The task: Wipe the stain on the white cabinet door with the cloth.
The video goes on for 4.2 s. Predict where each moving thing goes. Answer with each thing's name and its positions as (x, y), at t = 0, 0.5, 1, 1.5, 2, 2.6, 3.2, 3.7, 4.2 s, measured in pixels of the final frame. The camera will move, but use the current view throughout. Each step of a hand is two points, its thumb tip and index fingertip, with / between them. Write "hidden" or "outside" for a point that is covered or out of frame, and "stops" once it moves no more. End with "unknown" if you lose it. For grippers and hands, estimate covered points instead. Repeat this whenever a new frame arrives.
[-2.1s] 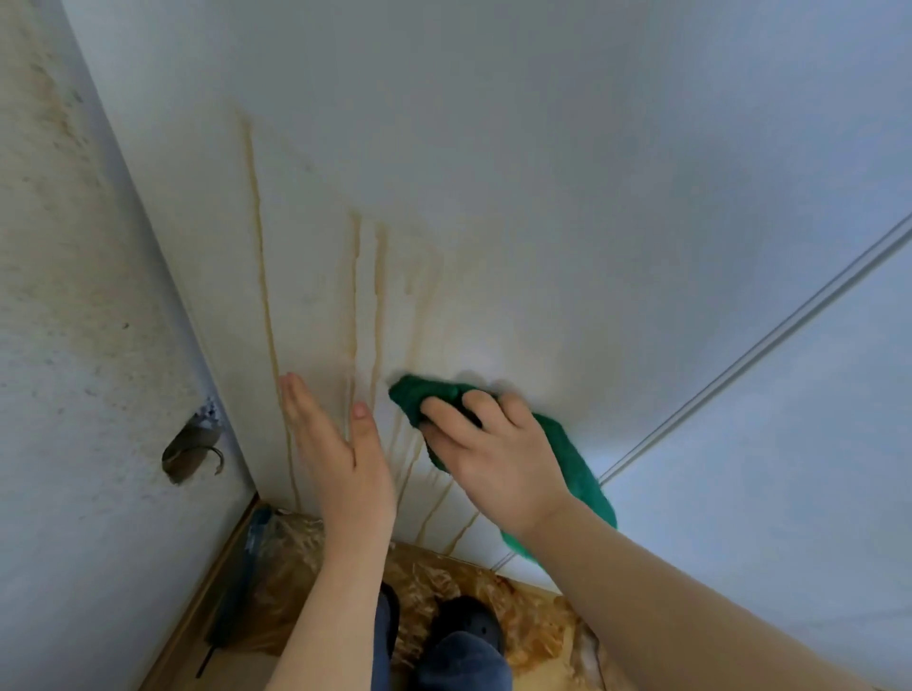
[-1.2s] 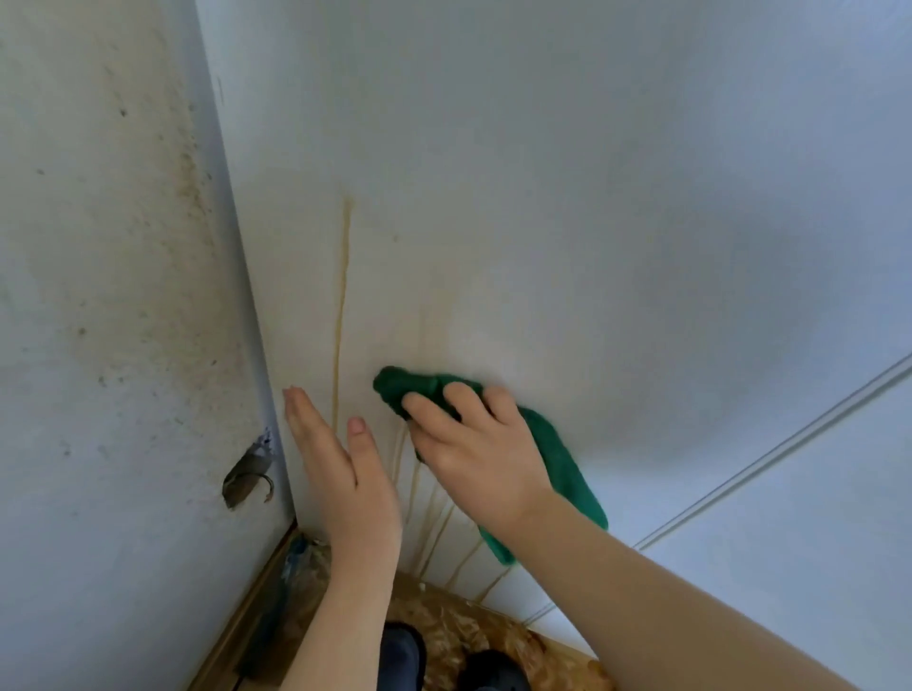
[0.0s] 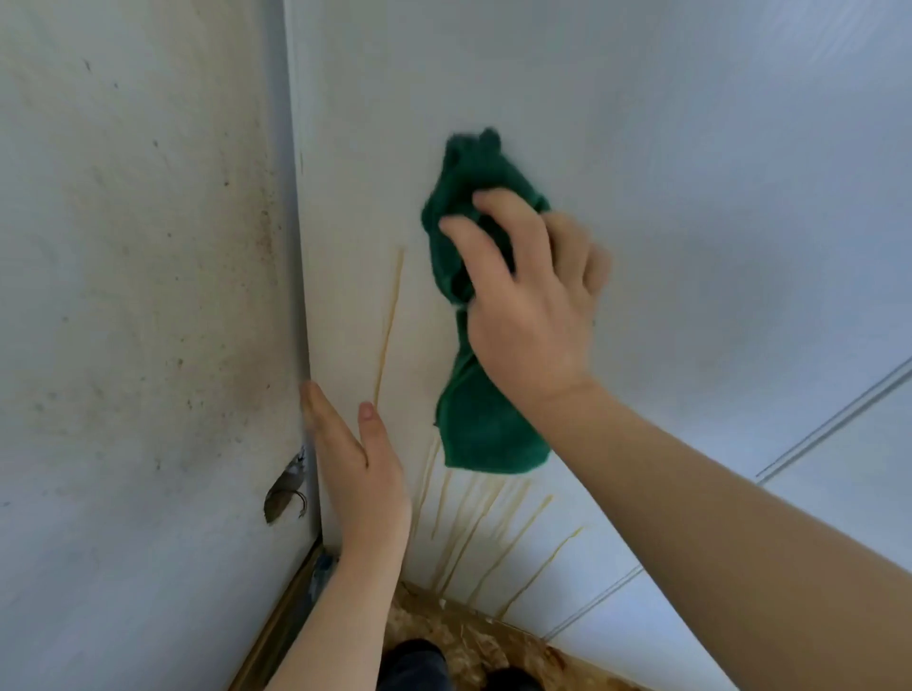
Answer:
green cloth: (482, 292) (420, 300) (408, 336) (431, 424) (535, 459) (404, 529) (399, 485) (397, 402) (393, 450)
left hand: (354, 403)/(296, 379) (298, 389)/(249, 365) (297, 383)/(252, 354) (356, 408)/(334, 373) (486, 467)/(498, 473) (424, 454)/(441, 495) (406, 445)/(353, 436) (390, 390)/(340, 368) (383, 419)/(357, 410)
right hand: (501, 245)/(454, 220) (408, 223)/(385, 235) (388, 265)/(367, 278) (450, 367)/(397, 333) (544, 361)/(574, 240) (458, 546)/(425, 470) (400, 478)/(410, 426) (534, 444)/(507, 411) (544, 458)/(505, 413)

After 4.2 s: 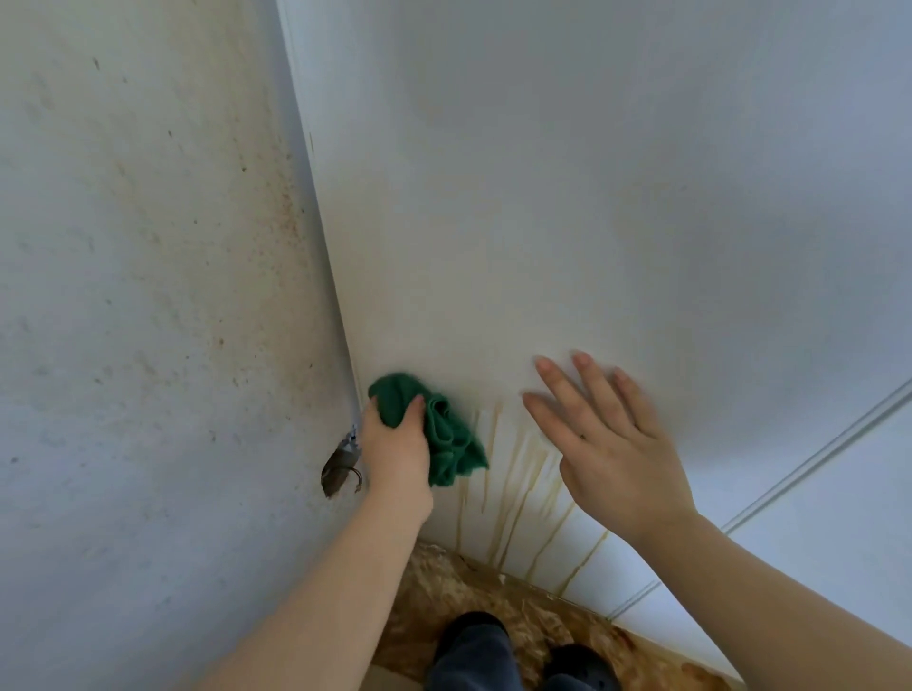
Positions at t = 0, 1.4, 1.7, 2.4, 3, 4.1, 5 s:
green cloth: (432, 425) (380, 384) (352, 230) (457, 427) (517, 466) (617, 485) (593, 554)
left hand: (418, 394)/(395, 387) (352, 366)/(331, 341) (337, 208)/(284, 152) (432, 405)/(406, 392) (499, 449)/(475, 443) (602, 481)/(581, 465) (582, 532)/(545, 541)
right hand: (583, 426)/(539, 382) (573, 441)/(542, 404) (580, 446)/(550, 406) (572, 435)/(547, 376) (637, 495)/(626, 454) (726, 472)/(713, 433) (756, 550)/(738, 519)

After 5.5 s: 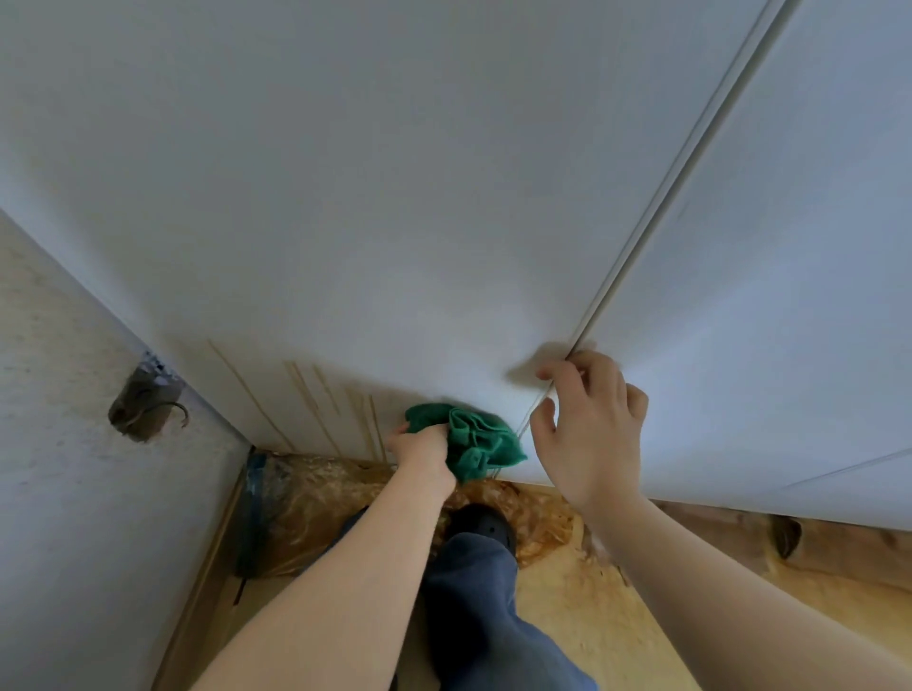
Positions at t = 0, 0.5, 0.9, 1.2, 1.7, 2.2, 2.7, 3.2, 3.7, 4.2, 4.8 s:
green cloth: (469, 439) (355, 419) (307, 386) (300, 378) (246, 370) (235, 363) (243, 372) (286, 363) (327, 371) (326, 372) (335, 388)
left hand: (423, 432)/(425, 424) (338, 410)/(305, 397) (287, 382)/(250, 365) (286, 367)/(242, 354) (232, 367)/(183, 345) (215, 358)/(166, 332) (227, 375)/(185, 350) (279, 367)/(226, 336) (317, 377)/(268, 347) (316, 380)/(267, 347) (331, 391)/(285, 362)
right hand: (557, 402)/(545, 380) (464, 408)/(450, 396) (443, 395)/(429, 384) (413, 390)/(396, 379) (343, 322)/(335, 318) (358, 337)/(345, 334) (354, 343)/(343, 335) (431, 362)/(415, 351) (430, 397)/(420, 350) (414, 419)/(414, 363) (428, 407)/(430, 370)

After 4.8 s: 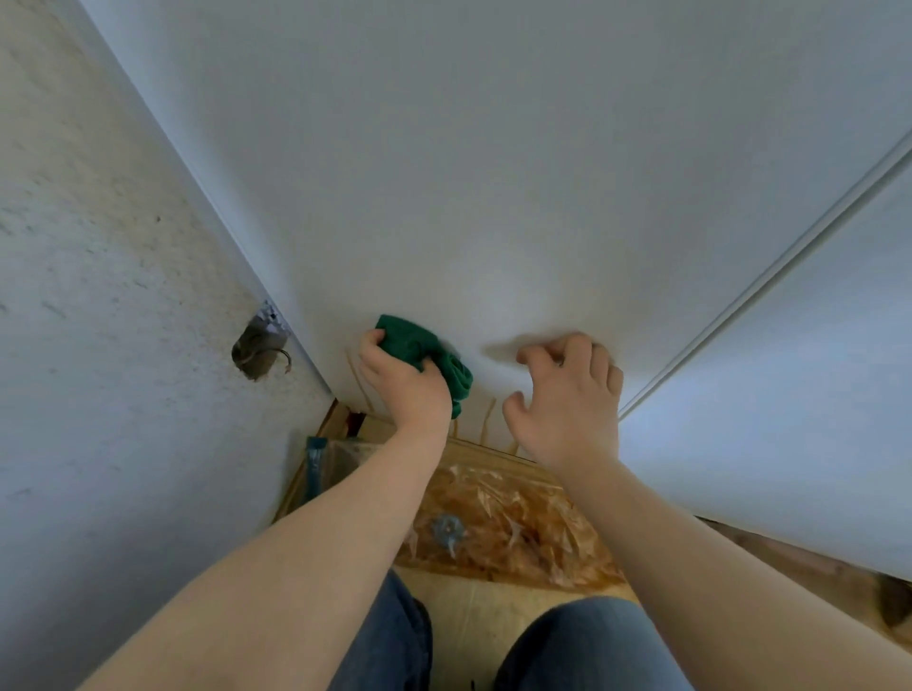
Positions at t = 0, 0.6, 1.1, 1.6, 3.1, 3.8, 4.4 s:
green cloth: (428, 359) (413, 388) (381, 377) (390, 386) (383, 419) (384, 429) (405, 439)
left hand: (424, 361)/(385, 327) (391, 388)/(364, 366) (361, 373)/(335, 355) (371, 379)/(348, 364) (355, 405)/(344, 394) (349, 414)/(344, 413) (385, 429)/(369, 419)
right hand: (518, 391)/(523, 355) (503, 385)/(499, 375) (454, 380)/(447, 371) (455, 370)/(446, 366) (453, 364)/(442, 366) (459, 360)/(442, 363) (454, 354)/(441, 360)

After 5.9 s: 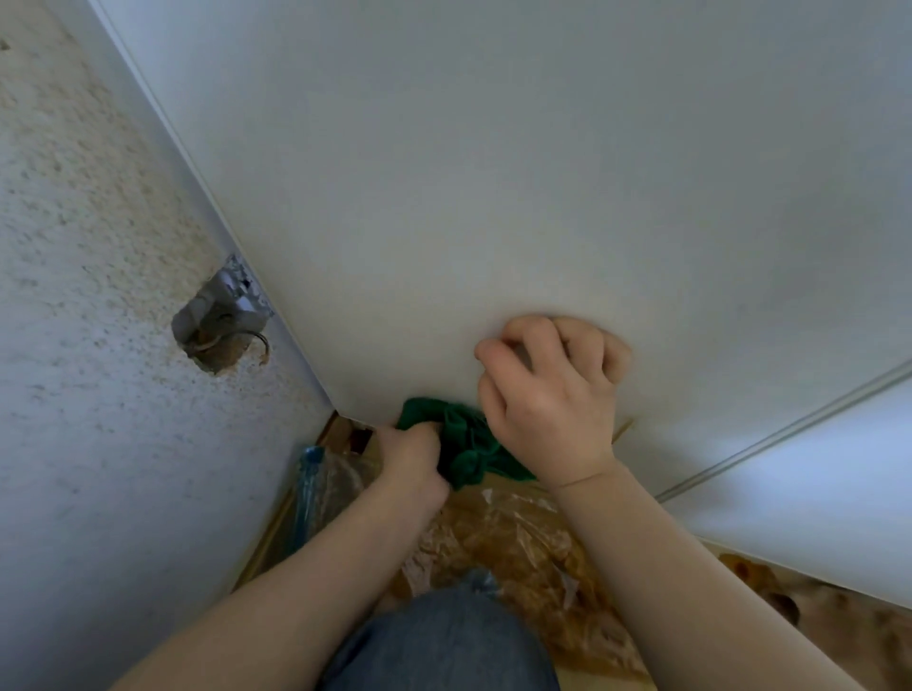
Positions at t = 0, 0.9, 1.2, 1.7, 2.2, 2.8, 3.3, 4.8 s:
green cloth: (459, 440) (485, 433) (502, 428) (499, 441) (550, 445) (563, 455) (573, 469) hidden
left hand: (444, 433)/(414, 408) (447, 419)/(457, 419) (462, 401)/(457, 400) (468, 428)/(444, 412) (534, 439)/(495, 423) (551, 434)/(523, 423) (540, 451)/(547, 461) unknown
right hand: (513, 344)/(495, 351) (620, 407)/(601, 401) (648, 423)/(619, 423) (619, 444)/(599, 455) (564, 444)/(545, 449) (583, 433)/(568, 445) (607, 455)/(587, 466) unknown

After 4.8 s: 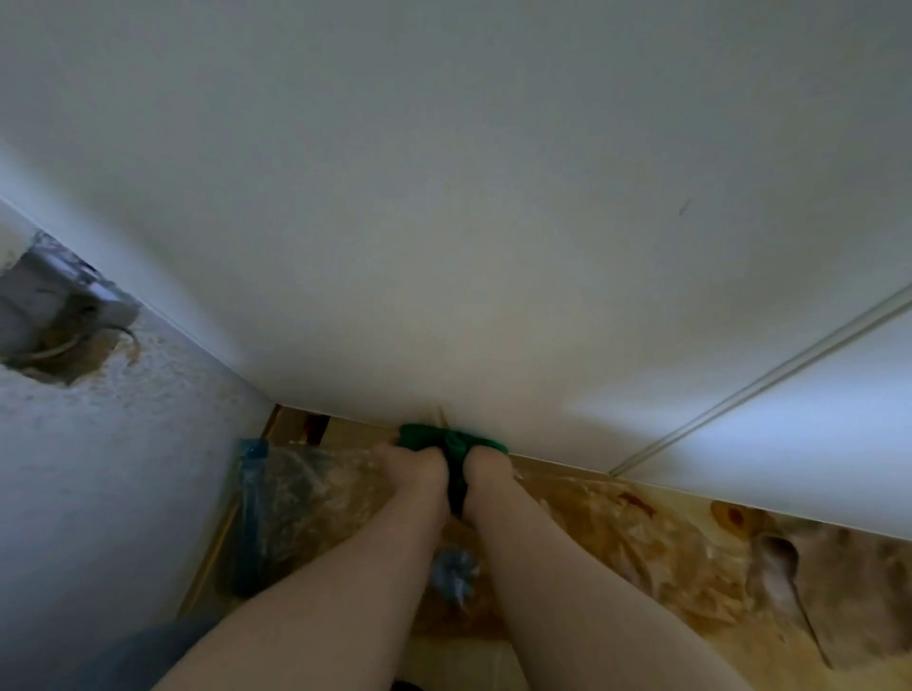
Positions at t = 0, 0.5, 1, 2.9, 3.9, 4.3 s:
green cloth: hidden hidden (419, 423) (616, 492) (576, 489) (631, 490)

